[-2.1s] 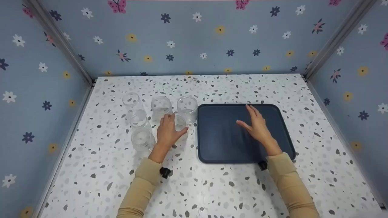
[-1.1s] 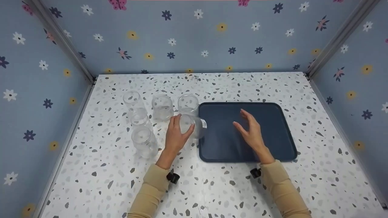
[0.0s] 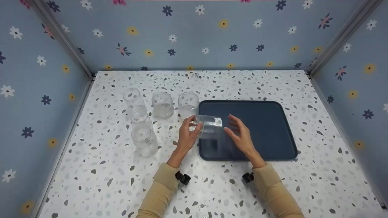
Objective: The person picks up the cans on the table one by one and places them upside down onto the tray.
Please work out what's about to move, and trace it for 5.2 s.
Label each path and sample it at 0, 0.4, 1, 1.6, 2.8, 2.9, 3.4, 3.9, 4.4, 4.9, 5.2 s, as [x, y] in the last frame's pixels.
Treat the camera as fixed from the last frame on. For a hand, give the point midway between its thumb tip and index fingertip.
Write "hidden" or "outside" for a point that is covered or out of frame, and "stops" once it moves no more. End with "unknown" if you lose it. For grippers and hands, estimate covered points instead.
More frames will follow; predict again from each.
clear plastic can with white label: [207, 127] [211, 127] [214, 128] [217, 125] [239, 117] [243, 115] [252, 112] [261, 109] [266, 108] [269, 107] [272, 106]
left hand: [194, 117] [196, 118] [197, 119] [196, 115] [177, 116] [175, 116] [163, 116] [154, 118] [150, 119] [145, 123] [143, 125]
right hand: [223, 120] [220, 121] [219, 121] [223, 118] [239, 108] [242, 107] [250, 102] [257, 98] [261, 97] [265, 95] [269, 95]

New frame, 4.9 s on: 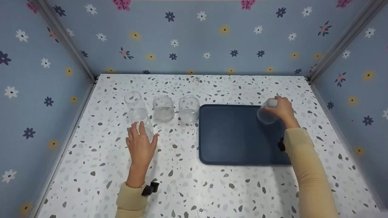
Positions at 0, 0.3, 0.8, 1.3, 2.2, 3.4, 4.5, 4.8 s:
tall clear plastic can: [144, 140] [144, 139] [143, 139] [144, 140] [146, 140] [161, 134] [182, 128] [185, 126]
left hand: [145, 125] [143, 127] [142, 128] [142, 128] [145, 130] [150, 124] [163, 119] [167, 118]
right hand: [265, 99] [269, 100] [268, 100] [267, 101] [267, 102] [267, 98] [250, 103] [247, 105]

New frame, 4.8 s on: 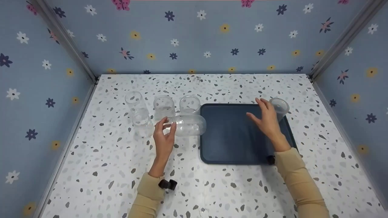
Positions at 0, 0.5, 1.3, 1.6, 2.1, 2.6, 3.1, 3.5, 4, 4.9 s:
tall clear plastic can: [186, 125] [193, 123] [205, 121] [208, 121] [211, 120] [214, 122] [215, 122] [220, 119] [227, 115] [239, 112]
left hand: [167, 118] [173, 116] [183, 114] [186, 113] [189, 114] [191, 114] [190, 112] [185, 112] [174, 111] [155, 111]
right hand: [248, 104] [239, 109] [228, 114] [224, 113] [223, 114] [224, 114] [224, 114] [227, 112] [228, 106] [235, 100]

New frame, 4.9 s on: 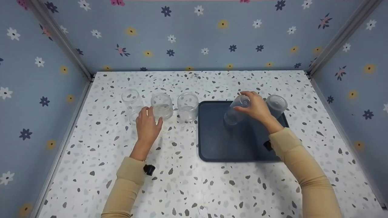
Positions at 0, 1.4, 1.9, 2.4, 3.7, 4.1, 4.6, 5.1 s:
tall clear plastic can: [238, 110] [248, 104] stops
slim clear plastic can: [139, 121] [139, 121] [140, 120] [139, 120] [143, 121] [150, 123] [165, 123] [176, 119]
left hand: [152, 110] [140, 111] [139, 111] [138, 111] [142, 113] [149, 114] [159, 114] [166, 114]
right hand: [233, 98] [242, 92] [242, 92] [241, 91] [239, 91] [238, 93] [233, 99] [225, 106]

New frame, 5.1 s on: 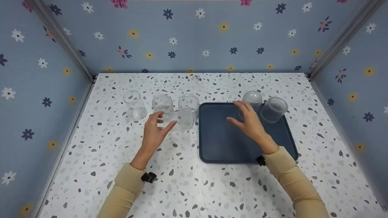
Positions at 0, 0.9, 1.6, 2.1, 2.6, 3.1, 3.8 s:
slim clear plastic can: [178, 120] [193, 119] [200, 123] [202, 125] [204, 126] [208, 122] [213, 112]
left hand: [167, 115] [176, 114] [184, 117] [187, 117] [187, 117] [185, 115] [186, 105]
right hand: [226, 108] [215, 115] [209, 120] [210, 122] [208, 123] [208, 117] [210, 105]

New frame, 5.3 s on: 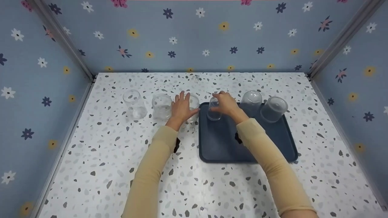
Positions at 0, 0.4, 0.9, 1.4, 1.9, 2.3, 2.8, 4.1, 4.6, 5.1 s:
wide clear plastic can: [189, 108] [189, 108] [189, 108] [189, 108] [189, 110] [191, 113] [192, 118] [201, 127] [205, 127] [204, 126]
left hand: [190, 98] [191, 98] [191, 98] [191, 98] [192, 100] [192, 103] [193, 107] [197, 118] [196, 118] [193, 118]
right hand: [207, 99] [206, 99] [206, 99] [206, 100] [206, 99] [206, 99] [207, 95] [212, 112] [214, 117] [217, 118]

